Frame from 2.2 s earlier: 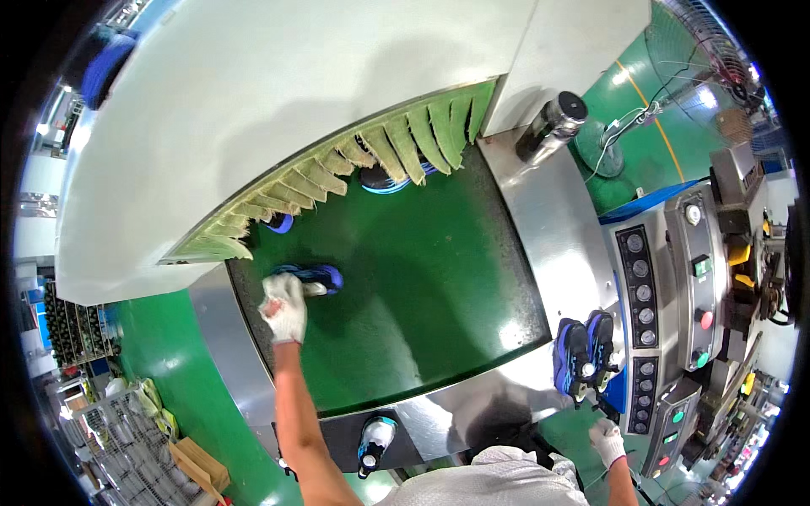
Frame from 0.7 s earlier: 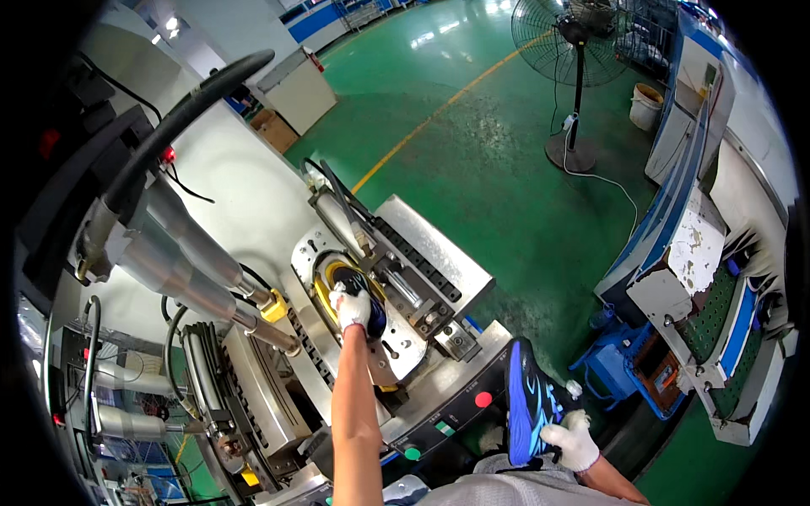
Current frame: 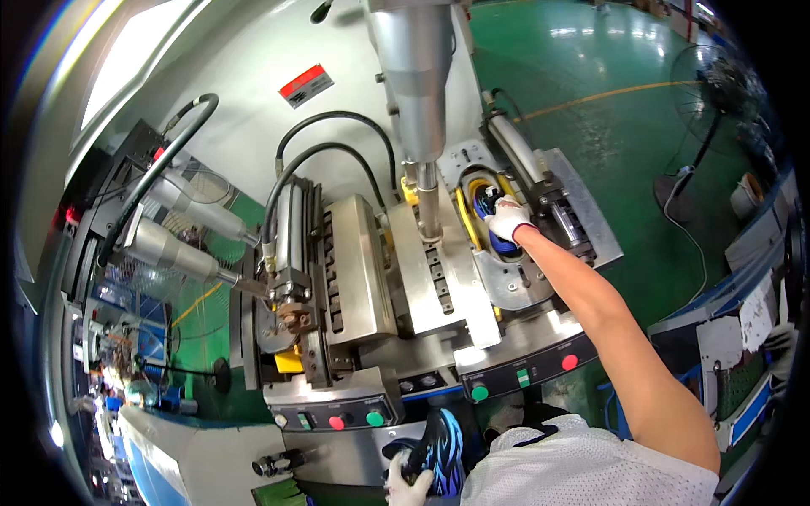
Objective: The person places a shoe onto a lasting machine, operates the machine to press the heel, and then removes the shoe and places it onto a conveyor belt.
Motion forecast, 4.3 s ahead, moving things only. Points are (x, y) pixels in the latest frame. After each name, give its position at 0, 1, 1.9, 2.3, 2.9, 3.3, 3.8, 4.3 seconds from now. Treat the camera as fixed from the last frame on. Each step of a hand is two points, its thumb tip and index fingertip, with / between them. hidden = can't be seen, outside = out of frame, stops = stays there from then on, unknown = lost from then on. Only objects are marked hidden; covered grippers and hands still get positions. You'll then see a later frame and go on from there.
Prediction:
black and blue sneaker: (496, 221) hidden hidden (469, 188) (469, 188) (469, 188) (469, 188) hidden
black and blue sneaker: (437, 453) (414, 494) stops
black and blue sneaker: outside outside outside outside (409, 400) (439, 374) (296, 361) (306, 298)
black and blue sneaker: hidden hidden hidden (291, 302) (291, 302) (306, 293) (268, 407) outside
left hand: (430, 473)/(409, 450) (430, 501)/(417, 492) outside outside (304, 335)/(292, 319) (306, 295)/(288, 287) (288, 415)/(260, 408) outside
right hand: (487, 219)/(498, 213) (504, 370)/(480, 343) (470, 465)/(472, 440) outside/(383, 503) (440, 421)/(415, 395) (456, 404)/(445, 371) (334, 362)/(337, 349) (320, 277)/(323, 269)

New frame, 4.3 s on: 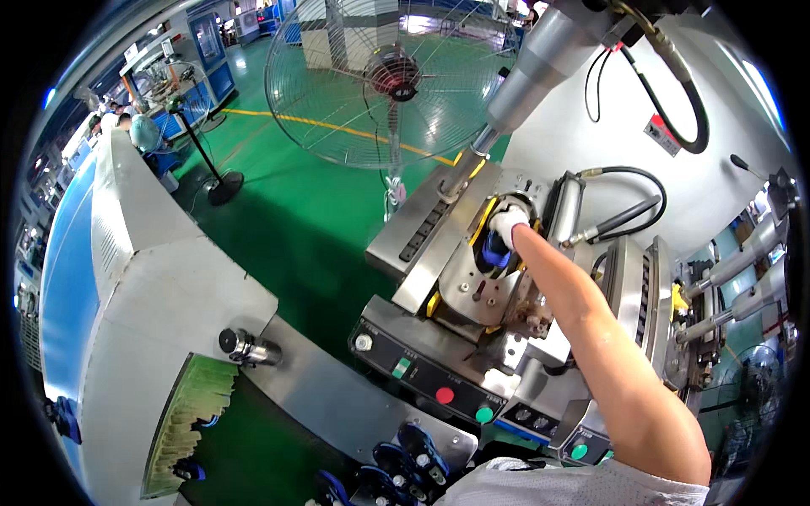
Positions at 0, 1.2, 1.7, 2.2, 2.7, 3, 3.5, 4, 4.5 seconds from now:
black and blue sneaker: (380, 487) (380, 487) (380, 487) (395, 485) outside outside hidden hidden hidden
black and blue sneaker: (501, 237) (480, 327) (480, 327) hidden hidden hidden hidden hidden hidden
black and blue sneaker: (332, 490) (357, 497) (361, 492) outside outside outside hidden hidden hidden
left hand: (342, 496)/(319, 495) (378, 492)/(355, 496) (371, 498)/(356, 496) outside outside outside outside (423, 492)/(415, 477) (247, 479)/(235, 466)
right hand: (509, 229)/(512, 226) (490, 296)/(508, 248) (441, 467)/(432, 435) (401, 497)/(418, 478) outside unknown

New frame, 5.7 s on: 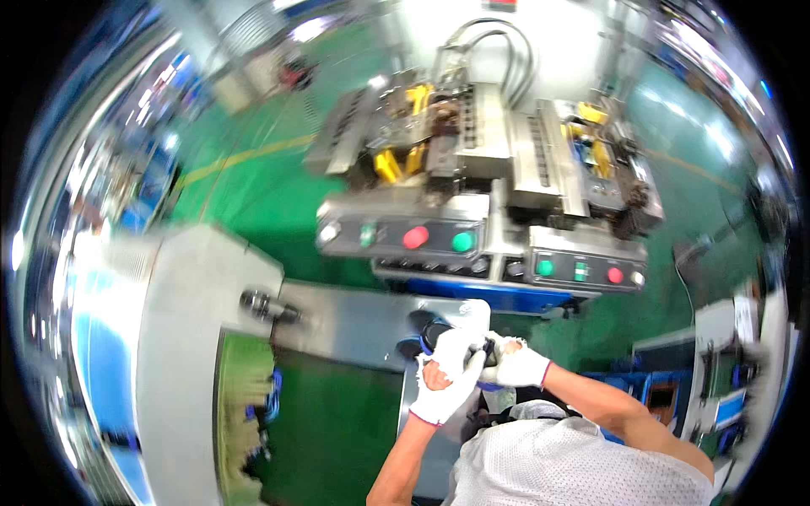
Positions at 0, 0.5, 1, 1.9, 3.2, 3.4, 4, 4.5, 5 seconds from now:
black and blue sneaker: (583, 152) (583, 152) (583, 168) (428, 408) (420, 380) stops
black and blue sneaker: (462, 354) (667, 274) (686, 269) (590, 160) hidden hidden (604, 125) stops
black and blue sneaker: (273, 396) (273, 396) (273, 396) (273, 396) (284, 387) (315, 398) (465, 308) (554, 206) (548, 207)
left hand: (486, 359)/(477, 336) (601, 187)/(582, 163) (579, 159)/(566, 152) (423, 415)/(393, 414) (276, 393)/(268, 397) (310, 409)/(304, 408) (450, 284)/(437, 256) (424, 161)/(421, 146) (421, 147)/(417, 126)
right hand: (485, 377)/(488, 353) (652, 305)/(643, 300) (667, 311)/(662, 313) (583, 159)/(590, 166) (570, 373)/(580, 346) (510, 372)/(517, 351) (477, 323)/(469, 302) (573, 223)/(552, 217) (563, 235)/(548, 227)

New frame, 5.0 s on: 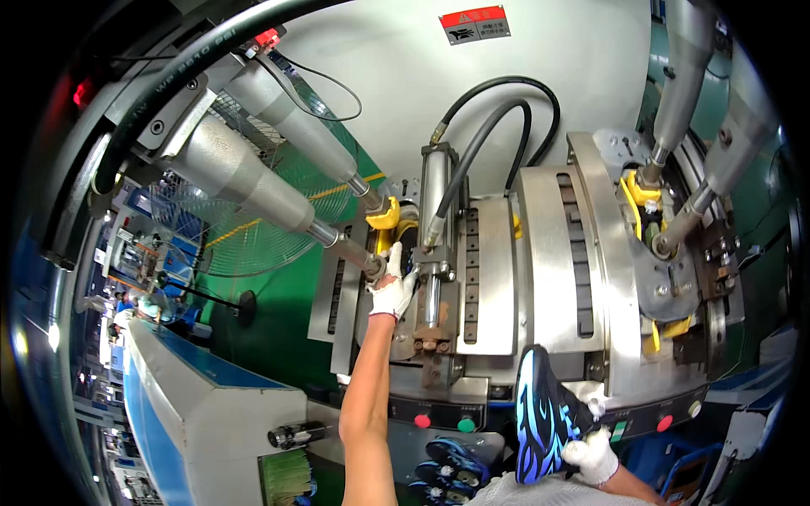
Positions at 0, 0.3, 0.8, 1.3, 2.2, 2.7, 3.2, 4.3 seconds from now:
black and blue sneaker: (433, 493) (433, 493) (433, 493) (433, 493) (433, 493) (440, 492) outside hidden
black and blue sneaker: (402, 247) (397, 258) (339, 456) outside outside outside outside hidden
black and blue sneaker: (544, 415) (548, 411) (376, 322) (418, 246) (358, 350) hidden hidden hidden
left hand: (407, 274)/(397, 246) (399, 252)/(386, 229) (361, 459)/(339, 444) outside outside outside outside unknown
right hand: (556, 445)/(548, 417) (564, 438)/(562, 414) (391, 311)/(394, 299) (412, 238)/(427, 232) (459, 457)/(427, 438) (453, 492)/(451, 472) outside/(564, 497) unknown

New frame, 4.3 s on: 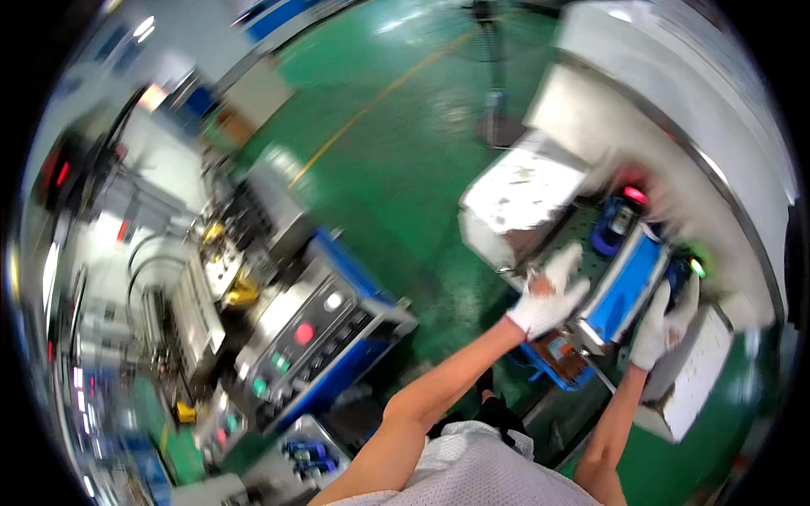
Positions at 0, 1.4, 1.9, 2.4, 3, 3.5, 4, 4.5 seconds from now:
black and blue sneaker: (233, 230) (233, 230) (233, 230) (233, 230) (258, 236) (232, 282) (315, 481) (332, 470)
black and blue sneaker: hidden outside outside (245, 435) (317, 296) (244, 255) (265, 234) (215, 282)
left hand: (577, 283)/(569, 253) outside outside (243, 442)/(251, 425) (268, 232)/(252, 238) (235, 300)/(226, 292) (333, 491)/(325, 500) (350, 456)/(350, 470)
right hand: (661, 279)/(684, 265) (371, 419)/(362, 402) (329, 491)/(309, 483) (291, 434)/(279, 412) (355, 330)/(359, 306) (275, 270)/(287, 258) (267, 237)/(279, 227) (279, 348)/(254, 325)

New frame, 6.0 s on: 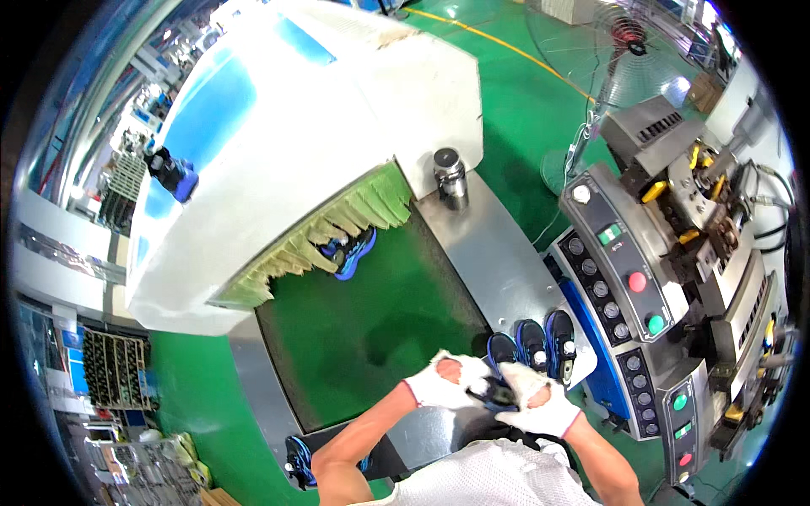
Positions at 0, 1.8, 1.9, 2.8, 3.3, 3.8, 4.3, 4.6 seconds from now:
black and blue sneaker: (502, 353) (502, 353) (502, 353) (502, 353) (502, 353) (505, 364) (525, 401) (585, 482)
black and blue sneaker: hidden (575, 267) (547, 296) (452, 370) (468, 367) (448, 390) (491, 380) (573, 443)
black and blue sneaker: (494, 392) (690, 200) (689, 190) (681, 194) (688, 191) hidden hidden hidden
left hand: (478, 401)/(481, 373) (561, 294)/(548, 253) (539, 311)/(525, 272) (472, 384)/(444, 384) (484, 388)/(463, 381) (448, 405)/(429, 403) (483, 404)/(468, 377) (556, 465)/(551, 422)
right hand: (502, 415)/(510, 365) (695, 199)/(693, 199) (689, 184)/(688, 185) (675, 182)/(674, 186) (624, 327)/(636, 291) (509, 387)/(526, 355) (525, 421)/(543, 407) (574, 495)/(582, 491)

